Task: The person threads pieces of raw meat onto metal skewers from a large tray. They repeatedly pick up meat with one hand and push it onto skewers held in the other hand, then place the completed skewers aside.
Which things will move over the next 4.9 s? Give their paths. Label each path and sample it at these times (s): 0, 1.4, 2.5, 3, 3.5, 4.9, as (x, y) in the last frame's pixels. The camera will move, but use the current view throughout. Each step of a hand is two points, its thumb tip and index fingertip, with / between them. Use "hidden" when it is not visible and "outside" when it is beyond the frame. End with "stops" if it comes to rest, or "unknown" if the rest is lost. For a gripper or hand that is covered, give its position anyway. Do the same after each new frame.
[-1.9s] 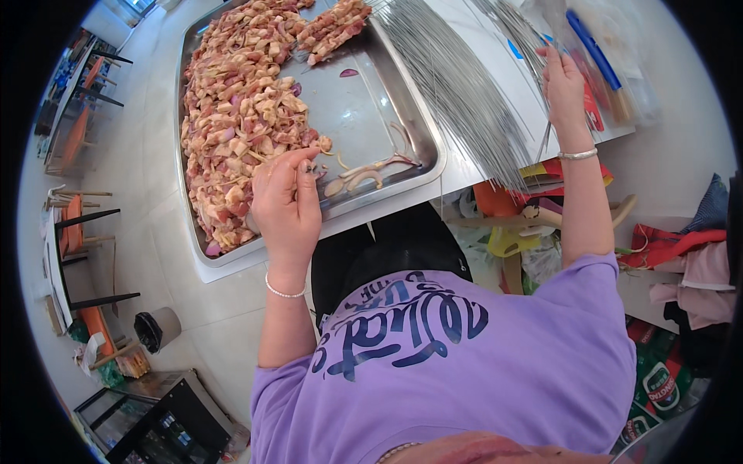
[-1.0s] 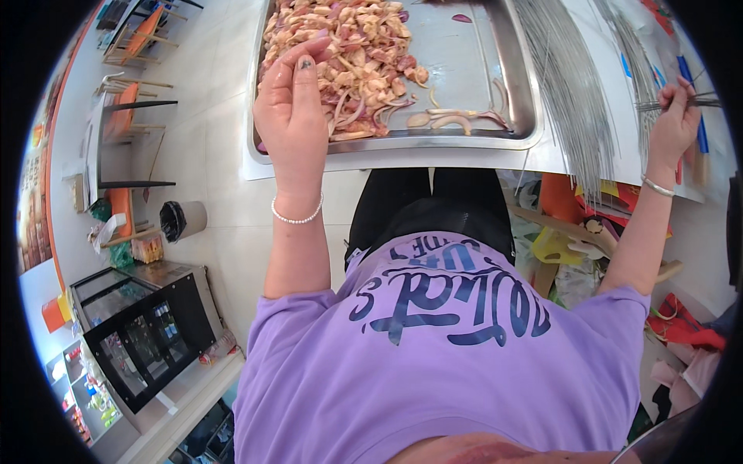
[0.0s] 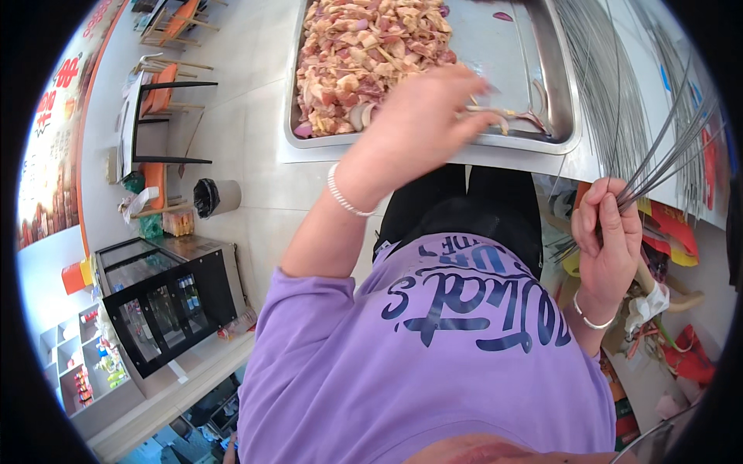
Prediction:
bunch of thin metal skewers: (644, 180) (623, 164) (563, 149) (531, 142) (538, 148) (543, 155)
long pink and pale meat strip: hidden hidden (346, 63) (329, 23) (359, 28) (404, 59)
left hand: (466, 100)/(464, 84) (531, 116)/(541, 97) (341, 70)/(344, 63) (310, 18)/(342, 10) (353, 30)/(378, 22) (389, 45)/(414, 42)
right hand: (613, 195)/(596, 191) (582, 204)/(564, 197) (530, 205)/(520, 200) (510, 211)/(497, 206) (522, 216)/(510, 207) (524, 218)/(512, 211)

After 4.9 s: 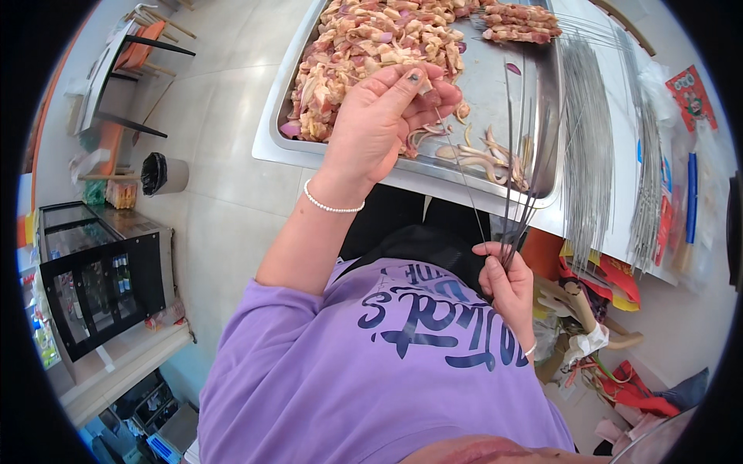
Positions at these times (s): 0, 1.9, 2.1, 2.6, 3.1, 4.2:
bunch of thin metal skewers: (517, 203) (518, 203) (517, 203) (514, 197) (513, 183) (540, 199)
long pink and pale meat strip: (425, 88) (421, 97) (423, 101) (432, 106) (444, 114) (494, 143)
left hand: (417, 70)/(438, 74) (406, 65)/(429, 69) (402, 65)/(431, 71) (418, 71)/(445, 86) (444, 95)/(459, 99) (379, 108)/(379, 102)
right hand: (490, 257)/(479, 249) (489, 256)/(478, 248) (489, 257)/(478, 250) (484, 252)/(474, 245) (481, 235)/(468, 227) (507, 239)/(494, 234)

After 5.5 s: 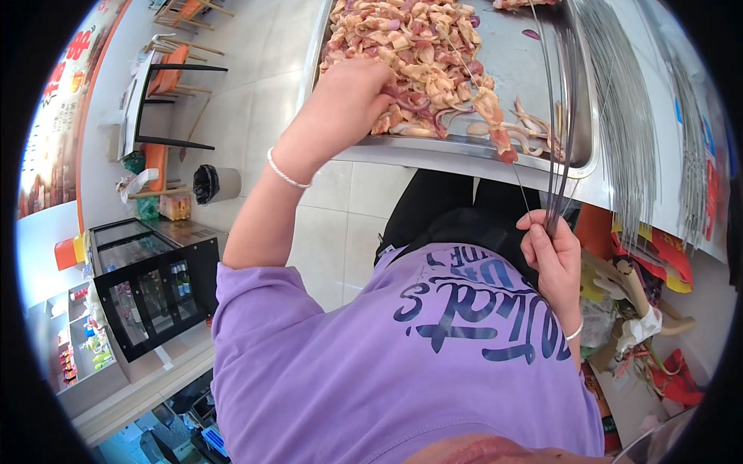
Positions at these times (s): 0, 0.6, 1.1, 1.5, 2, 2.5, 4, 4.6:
bunch of thin metal skewers: (558, 174) (542, 159) (536, 164) (546, 167) (568, 138) (564, 150) (557, 167) (547, 162)
long pink and pale meat strip: (495, 125) (473, 131) (469, 135) (477, 138) (498, 121) (483, 118) (488, 146) (487, 142)
dark red meat piece with fat: (387, 84) (377, 26) (386, 34) (386, 42) hidden hidden (411, 47) (417, 41)
left hand: (385, 93)/(385, 80) (355, 27)/(374, 23) (369, 38)/(392, 33) (379, 44)/(401, 36) (407, 49)/(424, 48) (397, 60)/(426, 53) (395, 45)/(417, 43) (396, 34)/(420, 26)
right hand: (534, 225)/(522, 223) (523, 228)/(513, 227) (520, 226)/(509, 227) (524, 227)/(513, 227) (537, 218)/(529, 219) (525, 213)/(515, 212) (537, 232)/(525, 231) (528, 228)/(517, 227)

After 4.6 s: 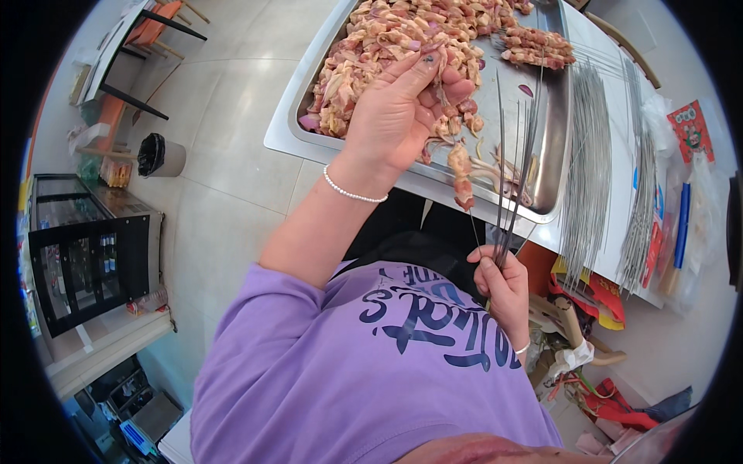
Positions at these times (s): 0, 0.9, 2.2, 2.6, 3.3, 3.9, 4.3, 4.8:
bunch of thin metal skewers: (512, 203) (525, 204) (521, 204) (519, 197) (559, 222) (562, 230) stops
long pink and pale meat strip: (461, 175) (473, 171) (470, 170) (466, 147) (523, 164) (529, 169) stops
dark red meat piece with fat: (440, 70) (459, 82) (463, 104) (460, 93) (530, 105) (539, 110) (537, 116) (537, 117)
small pale meat chunk: hidden hidden hidden hidden (478, 124) (478, 125) (497, 123) (498, 122)
left hand: (426, 57)/(447, 56) (447, 70)/(469, 80) (447, 84)/(471, 82) (437, 71)/(473, 73) (469, 112)/(467, 106) (473, 119)/(479, 117) (501, 114)/(505, 118) (483, 110)/(486, 106)
right hand: (485, 259)/(474, 257) (488, 251)/(478, 248) (485, 256)/(473, 252) (483, 245)/(471, 240) (518, 254)/(506, 246) (525, 258)/(514, 253) (525, 262)/(514, 256) (523, 264)/(512, 260)

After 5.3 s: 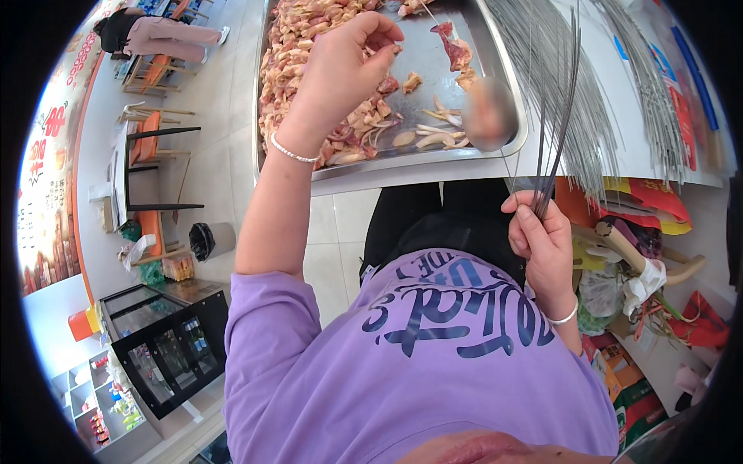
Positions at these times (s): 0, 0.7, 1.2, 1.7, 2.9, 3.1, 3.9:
bunch of thin metal skewers: (554, 157) (552, 158) (554, 158) (525, 154) (536, 160) (528, 158) (511, 161)
long pink and pale meat strip: (479, 109) (480, 110) (482, 109) (448, 127) (458, 122) (449, 129) (438, 142)
dark red meat piece with fat: (454, 48) (452, 49) (455, 50) (413, 78) (426, 73) (416, 82) (405, 103)
small pale meat chunk: (411, 82) (410, 66) (409, 67) (365, 52) hidden hidden hidden
pale fatty meat piece: hidden hidden hidden hidden (393, 101) (369, 57) (346, 64)
left hand: (394, 53)/(395, 44) (400, 71)/(399, 67) (402, 64)/(397, 59) (350, 46)/(378, 42) (386, 95)/(390, 93) (364, 60)/(380, 60) (332, 70)/(354, 61)
right hand: (522, 207)/(508, 206) (522, 207)/(508, 207) (523, 209)/(510, 209) (507, 213)/(495, 215) (511, 216)/(498, 214) (507, 217)/(494, 217) (495, 220)/(484, 223)

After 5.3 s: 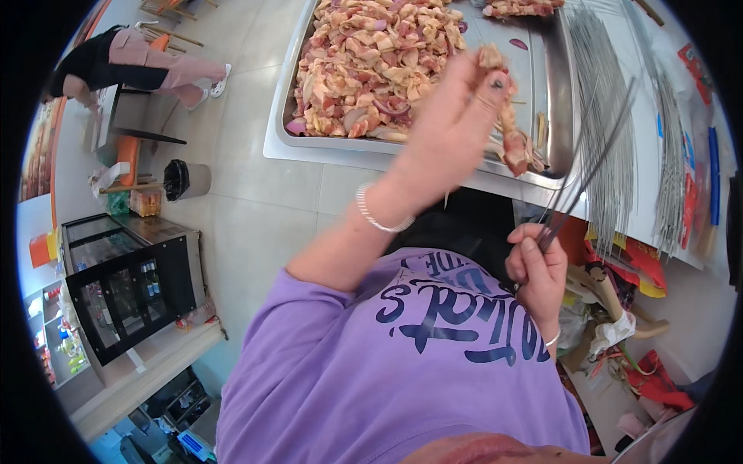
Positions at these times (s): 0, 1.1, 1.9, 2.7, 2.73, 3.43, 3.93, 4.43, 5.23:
bunch of thin metal skewers: (571, 195) (568, 195) (567, 194) (576, 202) (575, 201) (607, 211) (591, 203) (582, 204) (588, 205)
long pink and pale meat strip: (512, 142) (511, 136) (504, 136) (518, 138) (517, 137) (559, 140) (536, 129) (521, 133) (537, 131)
dark red meat piece with fat: (502, 90) (499, 83) (491, 82) (509, 81) (508, 80) (559, 80) (529, 69) (512, 73) (529, 68)
pale fatty meat piece: (490, 58) (491, 55) (479, 54) (500, 52) (500, 50) (554, 49) (521, 46) (502, 46) hidden
purple onion slivers: hidden (457, 116) (457, 116) (457, 116) (457, 116) (537, 146) (493, 131) stops
left hand: (503, 83)/(496, 59) (377, 83)/(379, 75) (363, 60)/(371, 42) (403, 39)/(415, 31) (403, 35)/(414, 29) (532, 146)/(529, 136) (392, 118)/(394, 107) (410, 89)/(406, 80) (396, 136)/(401, 130)
right hand: (527, 239)/(514, 237) (530, 236)/(517, 233) (528, 238)/(516, 234) (537, 240)/(524, 236) (537, 240)/(524, 236) (555, 247)/(543, 243) (548, 239)/(534, 234) (538, 241)/(524, 237) (546, 239)/(532, 234)

